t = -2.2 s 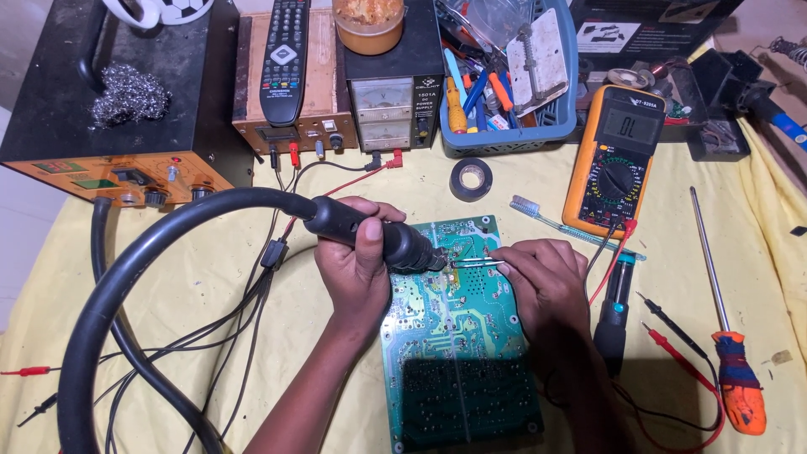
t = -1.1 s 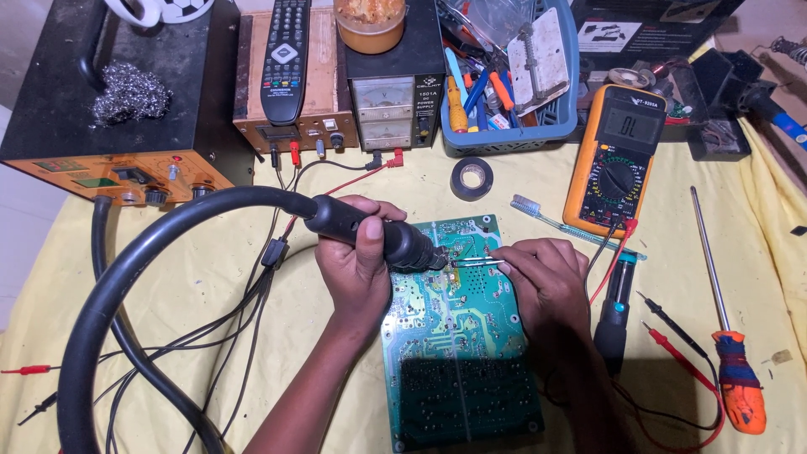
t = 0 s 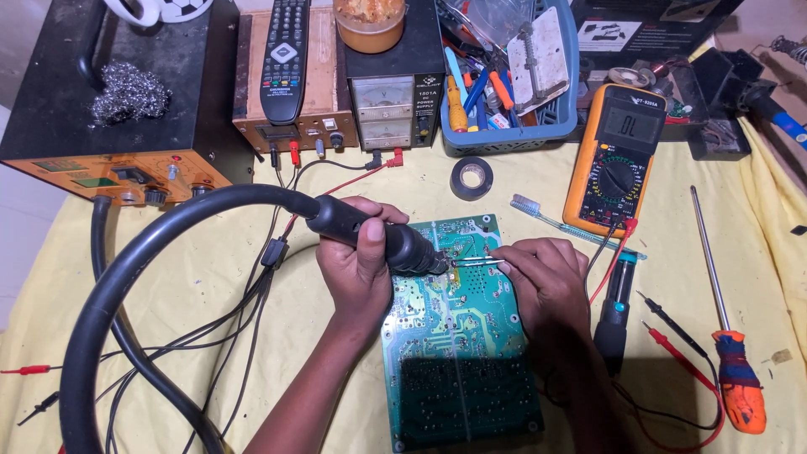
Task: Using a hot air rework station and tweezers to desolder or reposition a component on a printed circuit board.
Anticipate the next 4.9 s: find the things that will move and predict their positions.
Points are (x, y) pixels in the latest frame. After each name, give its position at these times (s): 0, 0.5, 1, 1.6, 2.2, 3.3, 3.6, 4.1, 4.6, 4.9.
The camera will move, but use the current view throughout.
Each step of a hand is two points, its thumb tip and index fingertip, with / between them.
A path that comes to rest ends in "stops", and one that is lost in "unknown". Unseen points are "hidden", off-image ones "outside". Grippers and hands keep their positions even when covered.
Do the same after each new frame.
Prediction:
black hot air gun with hose: (375, 236) (375, 235) (373, 233) (373, 232) (369, 235) (359, 241) (365, 246) (363, 243) (363, 245) (353, 241)
metal tweezers: (479, 260) (479, 261) (480, 261) (480, 260) (509, 241) (505, 245) (507, 243) (513, 240) (522, 240) (527, 239)
tiny black chip: (453, 262) (452, 262) (453, 262) (452, 261) (483, 236) (479, 241) stops
left hand: (377, 217)/(384, 209) (376, 219)/(383, 210) (375, 219)/(380, 209) (375, 217)/(380, 207) (371, 218)/(379, 209) (357, 225)/(367, 214) (366, 227)/(375, 218) (362, 228)/(371, 215) (362, 229)/(371, 217) (351, 225)/(358, 213)
right hand: (505, 263)/(493, 252) (507, 264)/(494, 251) (506, 264)/(493, 251) (505, 263)/(493, 251) (533, 248)/(527, 236) (526, 249)/(520, 238) (528, 250)/(524, 237) (534, 249)/(530, 234) (541, 247)/(537, 232) (551, 249)/(548, 233)

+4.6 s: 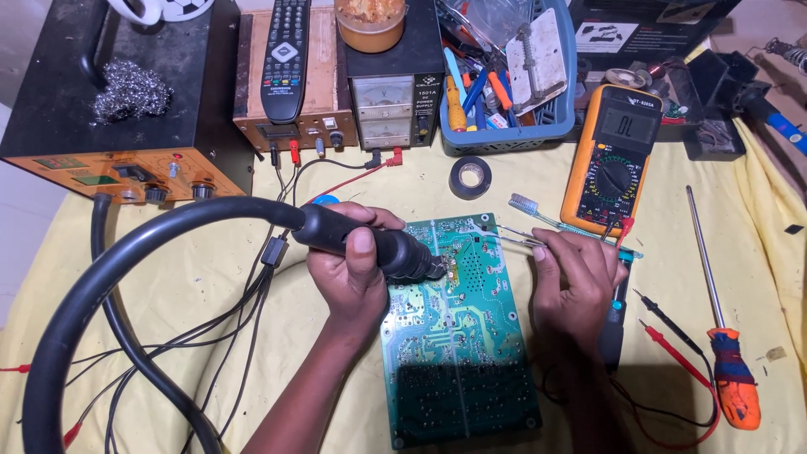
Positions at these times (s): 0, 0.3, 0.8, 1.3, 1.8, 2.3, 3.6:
black hot air gun with hose: (363, 242) (354, 238) (355, 246) (328, 235) (342, 237) (347, 235) (352, 237)
metal tweezers: (520, 238) (525, 237) (526, 242) (481, 258) (464, 256) (473, 255) (483, 251)
left hand: (362, 226)/(371, 215) (352, 222)/(358, 211) (354, 229)/(365, 219) (321, 218)/(335, 210) (341, 217)/(350, 211) (347, 215)/(353, 208) (352, 218)/(360, 212)
right hand: (538, 246)/(535, 231) (548, 247)/(546, 232) (553, 250)/(551, 239) (499, 262)/(493, 248) (486, 254)/(477, 245) (493, 254)/(484, 243) (504, 250)/(497, 239)

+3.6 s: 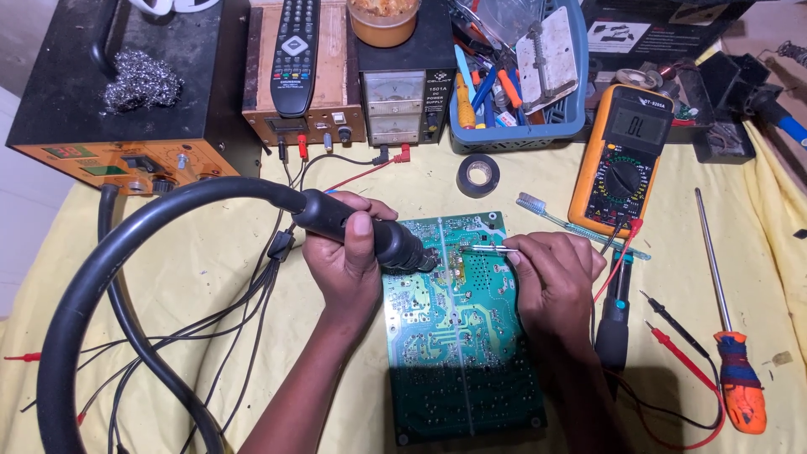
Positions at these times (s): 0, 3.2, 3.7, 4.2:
metal tweezers: (492, 248) outside outside outside
right hand: (513, 248)/(506, 237) outside outside outside

